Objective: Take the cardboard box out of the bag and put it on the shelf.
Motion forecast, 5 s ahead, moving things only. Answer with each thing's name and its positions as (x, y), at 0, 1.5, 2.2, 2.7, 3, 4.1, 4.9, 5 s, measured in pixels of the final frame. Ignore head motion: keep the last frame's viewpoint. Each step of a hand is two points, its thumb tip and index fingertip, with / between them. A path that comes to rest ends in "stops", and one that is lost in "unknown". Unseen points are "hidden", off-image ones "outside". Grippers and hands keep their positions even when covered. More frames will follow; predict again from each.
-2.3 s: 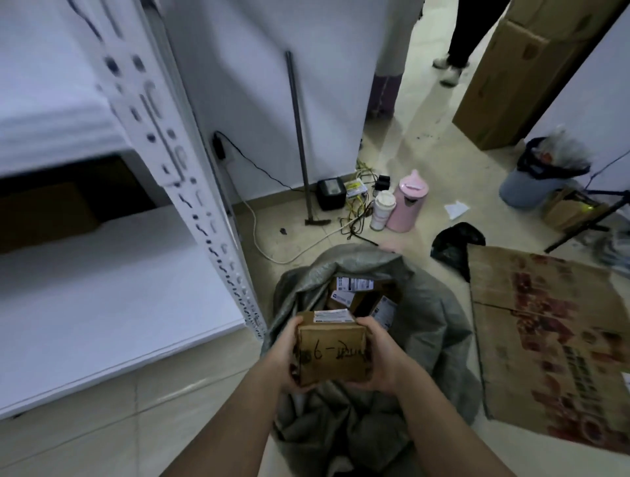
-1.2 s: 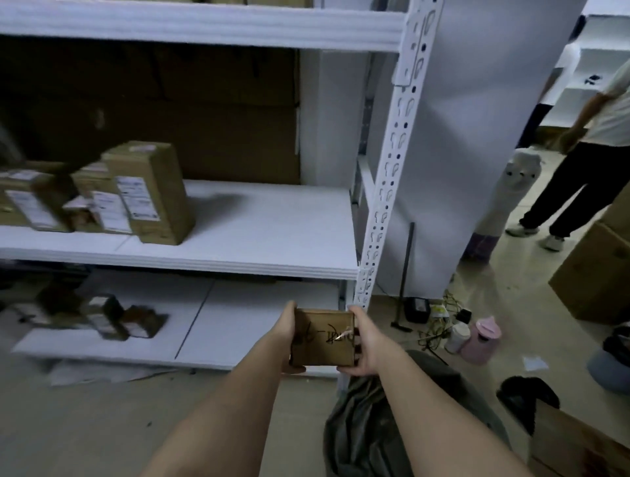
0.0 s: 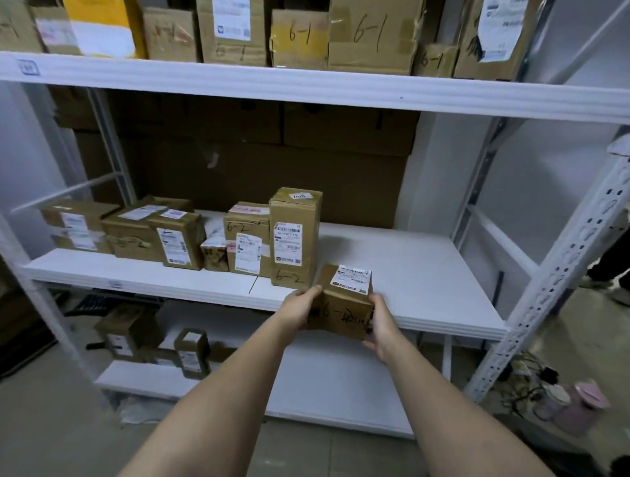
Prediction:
small brown cardboard box with white label: (343, 300) (338, 261) (336, 259) (336, 259) (338, 260) (338, 260) hidden hidden
left hand: (321, 285)/(320, 294) (316, 282)/(318, 281) (316, 281)/(317, 281) (317, 282)/(318, 285) (324, 280)/(327, 284) (529, 409)/(533, 413) (553, 464)/(539, 457) (546, 472)/(533, 462)
right hand: (369, 296)/(352, 304) (338, 264)/(348, 260) (338, 262)/(351, 260) (345, 257)/(352, 260) (361, 269)/(357, 275) (569, 439)/(561, 446) outside outside

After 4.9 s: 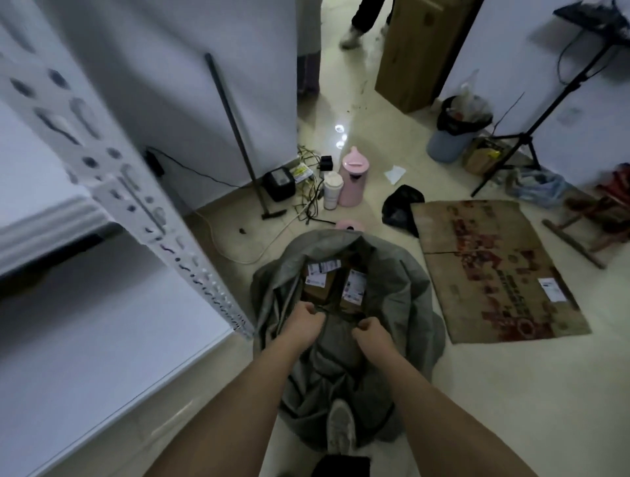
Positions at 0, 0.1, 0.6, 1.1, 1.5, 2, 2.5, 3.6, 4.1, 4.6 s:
cardboard box marked 6-3: (353, 290) (353, 290) (353, 290) (352, 290) (344, 305) (328, 304) (319, 309) (330, 324) (326, 326) (328, 318)
left hand: (323, 312)/(312, 307) (325, 310)/(315, 302) (330, 314)/(320, 306) (329, 314)/(320, 306) (333, 312)/(325, 304) (324, 299)/(321, 299) (310, 297)/(315, 301) (316, 308)/(321, 313) (318, 306)/(319, 311) (333, 313)/(321, 293)
right hand: (353, 328)/(360, 325) (349, 322)/(359, 316) (337, 307)/(355, 292) (338, 302)/(363, 292) (349, 302)/(362, 301) (354, 291)/(343, 299) (330, 311)/(325, 293) (344, 304)/(336, 316) (347, 301)/(350, 304) (338, 300)/(331, 307)

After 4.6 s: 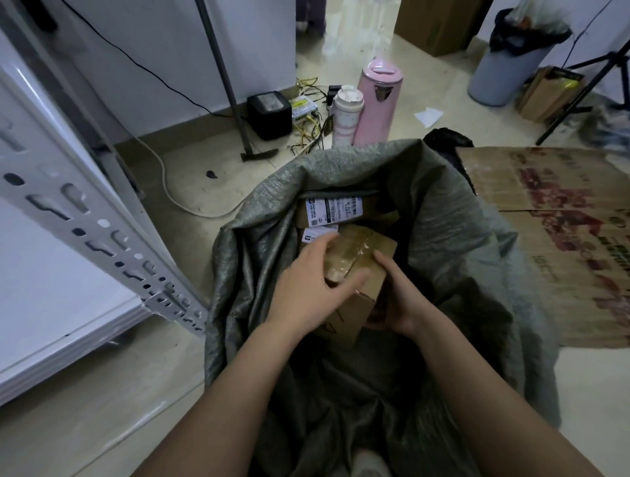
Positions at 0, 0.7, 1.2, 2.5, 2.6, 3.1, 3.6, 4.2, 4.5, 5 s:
left hand: (368, 266)/(339, 230) (317, 251)/(331, 279) unknown
right hand: (371, 254)/(353, 272) (378, 273)/(365, 283) unknown

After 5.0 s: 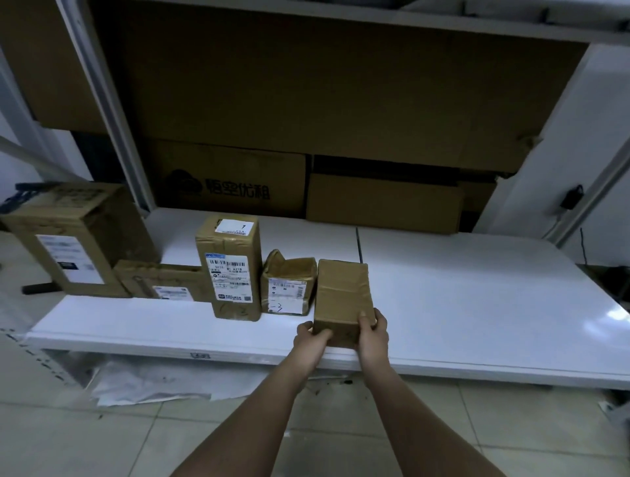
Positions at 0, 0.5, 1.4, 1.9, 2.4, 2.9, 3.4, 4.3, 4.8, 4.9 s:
cardboard box marked 6-3: (342, 300) (341, 287) (340, 279) (342, 275) (342, 275) (342, 275) (342, 275) hidden hidden hidden
left hand: (331, 329)/(314, 322) (323, 321)/(307, 308) (319, 319)/(305, 308) (312, 319)/(313, 323) (353, 40)/(339, 7) unknown
right hand: (362, 312)/(369, 309) (361, 294)/(367, 292) (361, 284)/(368, 284) (366, 319)/(365, 333) (464, 110)/(477, 156) unknown

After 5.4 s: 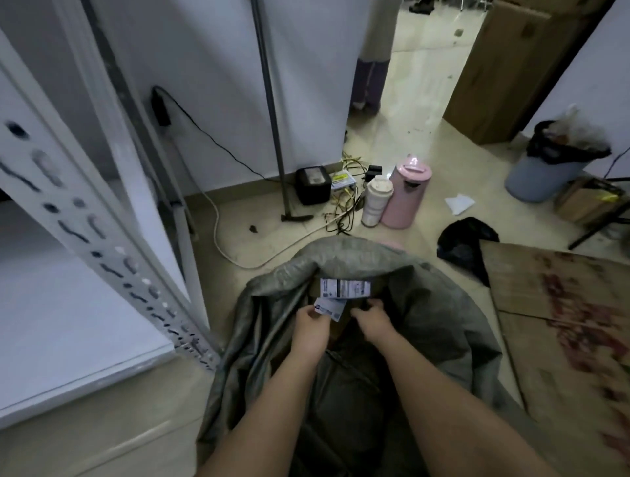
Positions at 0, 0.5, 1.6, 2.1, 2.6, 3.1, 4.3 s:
long cardboard box marked 6-2: (345, 288) (341, 287) (332, 275) (352, 272) (329, 309) (287, 350) hidden
large gray-green woven bag: (359, 364) (359, 364) (332, 335) (336, 340) (330, 383) outside outside
left hand: (330, 308)/(316, 305) (325, 311)/(318, 305) (287, 285)/(288, 250) (275, 278)/(295, 262) (298, 280)/(303, 275) (275, 320)/(286, 333) unknown
right hand: (351, 309)/(368, 302) (359, 273)/(370, 284) (332, 299)/(323, 249) (364, 289)/(357, 256) (347, 334)/(329, 273) (306, 355)/(273, 316) unknown

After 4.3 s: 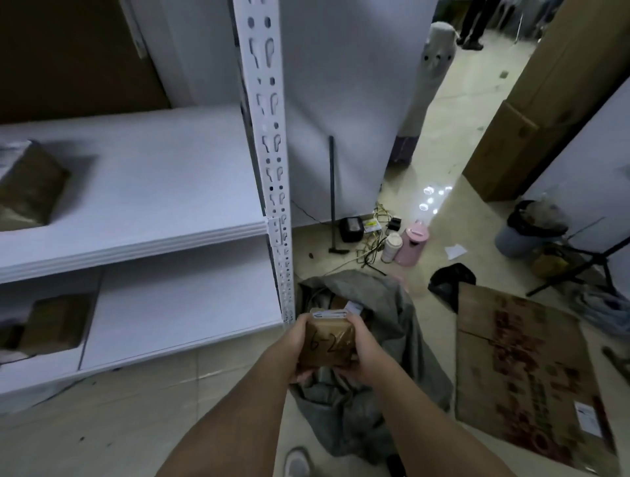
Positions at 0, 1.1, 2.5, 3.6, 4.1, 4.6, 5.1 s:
long cardboard box marked 6-2: (329, 339) (83, 297) (74, 184) (93, 173) (89, 172) stops
left hand: (314, 314)/(321, 341) outside (7, 230)/(14, 230) outside outside (23, 230)/(25, 234) (124, 258)/(121, 264)
right hand: (342, 314)/(326, 331) (59, 306)/(54, 312) (61, 205)/(75, 194) (69, 184)/(93, 176) (70, 184)/(89, 174) (100, 197)/(95, 209) (176, 247)/(173, 260)

